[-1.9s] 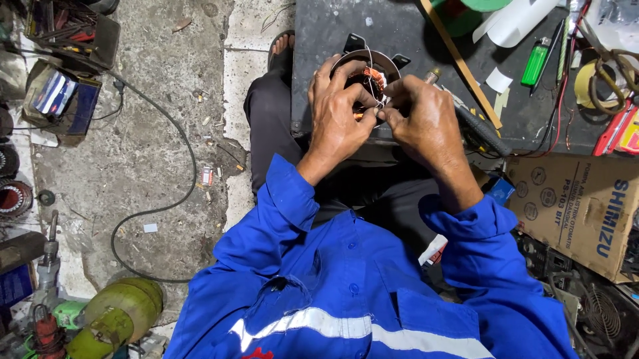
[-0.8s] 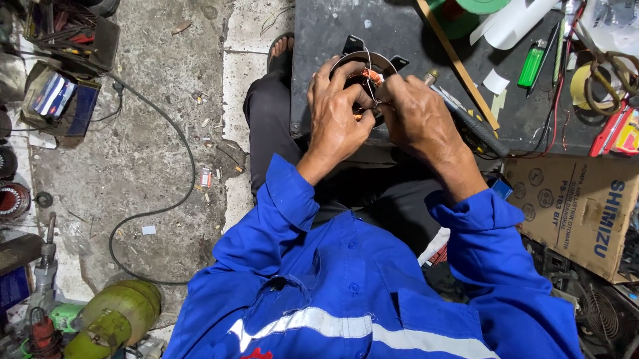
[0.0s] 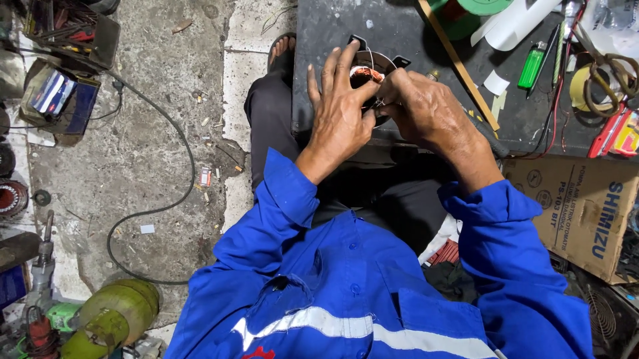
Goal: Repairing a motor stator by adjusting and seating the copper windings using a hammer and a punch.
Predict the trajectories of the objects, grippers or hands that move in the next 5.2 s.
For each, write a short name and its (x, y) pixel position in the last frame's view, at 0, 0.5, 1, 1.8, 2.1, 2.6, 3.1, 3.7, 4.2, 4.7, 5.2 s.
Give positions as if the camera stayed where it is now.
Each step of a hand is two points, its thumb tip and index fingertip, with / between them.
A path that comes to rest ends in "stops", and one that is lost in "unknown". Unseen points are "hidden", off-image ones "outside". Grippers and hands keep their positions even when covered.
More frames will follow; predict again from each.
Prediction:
left hand: (366, 115)/(378, 92) (368, 113)/(369, 113) (374, 112)/(369, 113) (372, 110)/(370, 113) (373, 111)/(369, 113) (367, 108)/(360, 112) (358, 114)/(363, 122) (361, 118)/(362, 124) (366, 118)/(368, 115) (365, 118)/(365, 114) (378, 107)/(374, 107)
right hand: (388, 106)/(390, 96) (387, 107)/(394, 93) (402, 101)/(398, 105) (404, 114)/(376, 114) (406, 114)/(375, 114) (404, 116)/(376, 115) (408, 115)/(381, 118) (409, 109)/(385, 111) (400, 120)/(394, 123) (396, 122)/(394, 124) (396, 104)/(389, 102)

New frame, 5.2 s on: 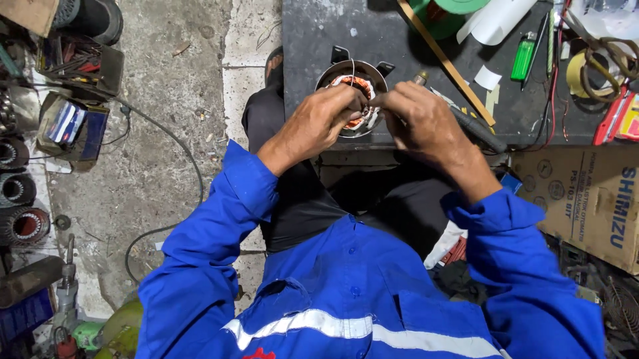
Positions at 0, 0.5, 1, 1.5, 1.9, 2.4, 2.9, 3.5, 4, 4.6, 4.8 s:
motor stator with copper windings: (353, 95) (353, 95) (353, 95) (356, 94) (354, 98) (355, 97) (355, 98) (355, 99) (358, 101) (358, 115) (358, 119)
green lighter: (523, 58) (523, 58) (523, 58) (523, 58) (523, 58) (525, 49) (550, 40) (405, 75) (412, 73) (417, 89) (426, 116)
piece of white lacing string: (352, 72) (357, 69) (357, 70) (357, 81) (357, 83) (360, 83) (357, 83) (356, 81) (369, 86) (376, 102) (376, 106)
left hand: (363, 115)/(359, 115) (367, 111)/(367, 110) (366, 105)/(365, 97) (363, 116)/(359, 119) (362, 117)/(355, 120) (360, 112)/(356, 114) (355, 110)/(352, 114) (352, 106)/(352, 109) (356, 111)/(359, 115) (364, 143)/(362, 145) (368, 151)/(366, 151)
right hand: (383, 110)/(375, 108) (375, 101)/(372, 93) (366, 115)/(369, 115) (364, 106)/(367, 106) (517, 64)/(537, 51) (518, 60)/(537, 44) (561, 61)/(555, 59) (403, 86)/(405, 79) (408, 82)/(405, 74) (409, 103)/(413, 91) (420, 121)/(426, 111)

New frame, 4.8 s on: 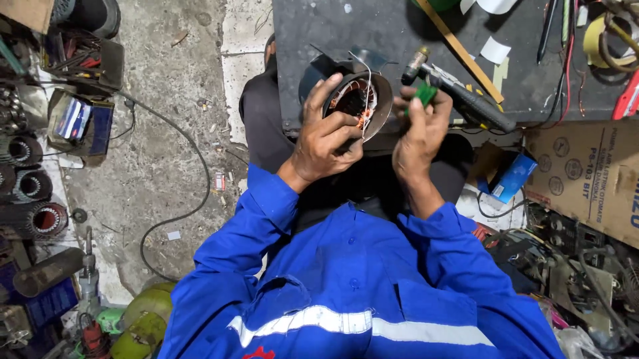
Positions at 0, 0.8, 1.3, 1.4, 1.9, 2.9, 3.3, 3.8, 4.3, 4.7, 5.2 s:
green lighter: (423, 94) (382, 157) (383, 159) (382, 159) (378, 158) (377, 159) (376, 159) (377, 159) (377, 159) (377, 158) (407, 133)
piece of white lacing string: (368, 85) (376, 93) (384, 95) (383, 95) (383, 95) (384, 93) (384, 93) (385, 93) (386, 93) (382, 90) (375, 90)
left hand: (362, 134)/(360, 134) (365, 142)/(364, 143) (367, 143)/(366, 145) (367, 143)/(366, 146) (369, 143)/(367, 146) (369, 143)/(368, 146) (368, 142)/(367, 144) (368, 142)/(369, 145) (369, 143)/(369, 146) (365, 142)/(365, 143) (361, 136)/(357, 139)
right hand: (418, 99)/(425, 89) (396, 133)/(367, 157) (387, 129)/(367, 160) (384, 130)/(368, 160) (385, 132)/(366, 153) (382, 133)/(365, 152) (381, 134)/(364, 150) (381, 133)/(364, 149) (381, 132)/(365, 149) (386, 131)/(364, 151) (378, 129)/(396, 119)

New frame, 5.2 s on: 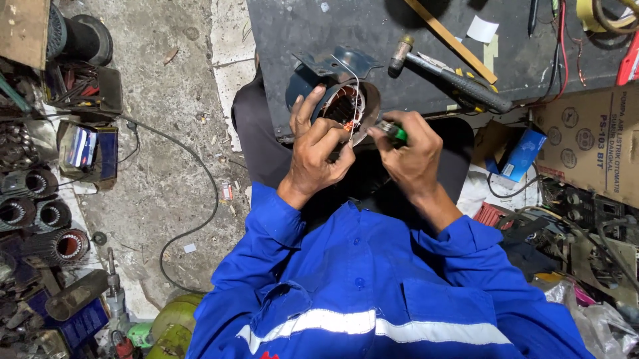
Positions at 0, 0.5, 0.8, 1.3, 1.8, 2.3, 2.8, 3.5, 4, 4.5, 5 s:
motor stator with copper windings: (336, 97) (333, 96) (331, 96) (303, 79) (297, 79) (297, 79) (313, 76) (313, 95) (314, 104) (314, 111) (317, 117)
green lighter: (392, 131) (380, 118) (433, 80) (448, 28) (430, 57) stops
small hammer with black grip: (454, 80) (454, 80) (454, 80) (454, 80) (454, 80) (454, 80) (454, 80) (454, 80) (454, 80) (454, 80) (437, 74)
piece of white lacing string: (356, 90) (351, 88) (344, 85) (305, 66) (289, 44) outside (323, 8) (339, 18) stops
left hand: (349, 138)/(345, 141) (345, 134)/(340, 136) (341, 127)/(334, 130) (303, 96)/(300, 103) (285, 62)/(283, 66) (292, 3)/(289, 6) (313, 67)/(297, 28) (311, 81)/(295, 54) (311, 92)/(296, 64) (280, 88)/(279, 89) (281, 90)/(278, 105)
right hand: (367, 128)/(383, 116) (367, 119)/(375, 101) (421, 78)/(430, 79) (443, 31)/(457, 38) (391, 30)/(400, 7) (316, 6)/(314, 11) outside outside (342, 91)/(340, 64) (338, 106)/(335, 76) (458, 90)/(463, 73)

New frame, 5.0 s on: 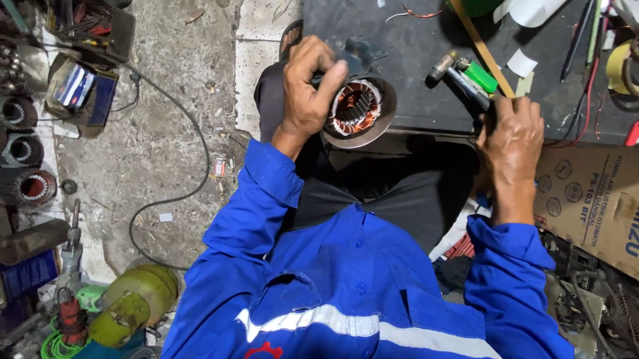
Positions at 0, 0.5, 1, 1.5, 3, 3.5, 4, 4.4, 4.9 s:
motor stator with copper windings: (356, 105) (367, 100) (370, 100) (369, 99) (375, 102) (369, 104) (361, 106) (347, 104) (343, 103)
small hammer with black grip: (473, 94) (446, 122) (409, 131) (410, 128) (408, 136) (392, 142) (378, 147) (396, 135) (368, 137)
left hand: (338, 65)/(325, 81) (359, 58)/(341, 79) (369, 56)/(349, 76) (367, 54)/(347, 75) (373, 61)/(351, 80) (363, 58)/(342, 78) (350, 59)/(334, 77) (331, 59)/(314, 78) (313, 66)/(299, 85)
right hand: (488, 114)/(498, 99) (464, 152)/(463, 117) (450, 152)/(424, 135) (457, 158)/(424, 133) (435, 172)/(423, 136) (404, 173)/(406, 144) (386, 176)/(391, 147) (390, 177)/(402, 146) (370, 178)/(374, 145)

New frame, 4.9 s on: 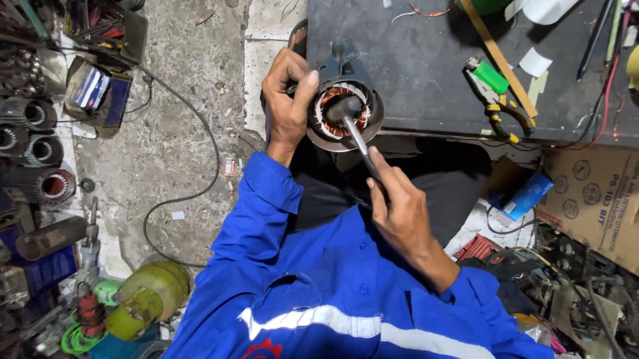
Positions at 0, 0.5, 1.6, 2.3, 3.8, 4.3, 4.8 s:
motor stator with copper windings: (344, 109) (345, 111) (347, 110) (351, 107) (339, 74) (344, 74) (370, 59)
small hammer with black grip: (363, 148) (366, 152) (364, 156) (373, 159) (412, 84) (408, 69) outside
left hand: (311, 74)/(299, 92) (315, 75)/(302, 93) (318, 72)/(305, 91) (326, 66)/(312, 86) (313, 22)/(306, 42) (298, 38)/(311, 49) (338, 104)/(335, 92)
right hand: (372, 183)/(375, 150) (376, 187)/(375, 155) (373, 192)/(378, 162) (404, 184)/(384, 168) (385, 125)/(387, 112) (373, 102)/(386, 77) (408, 33)/(402, 19)

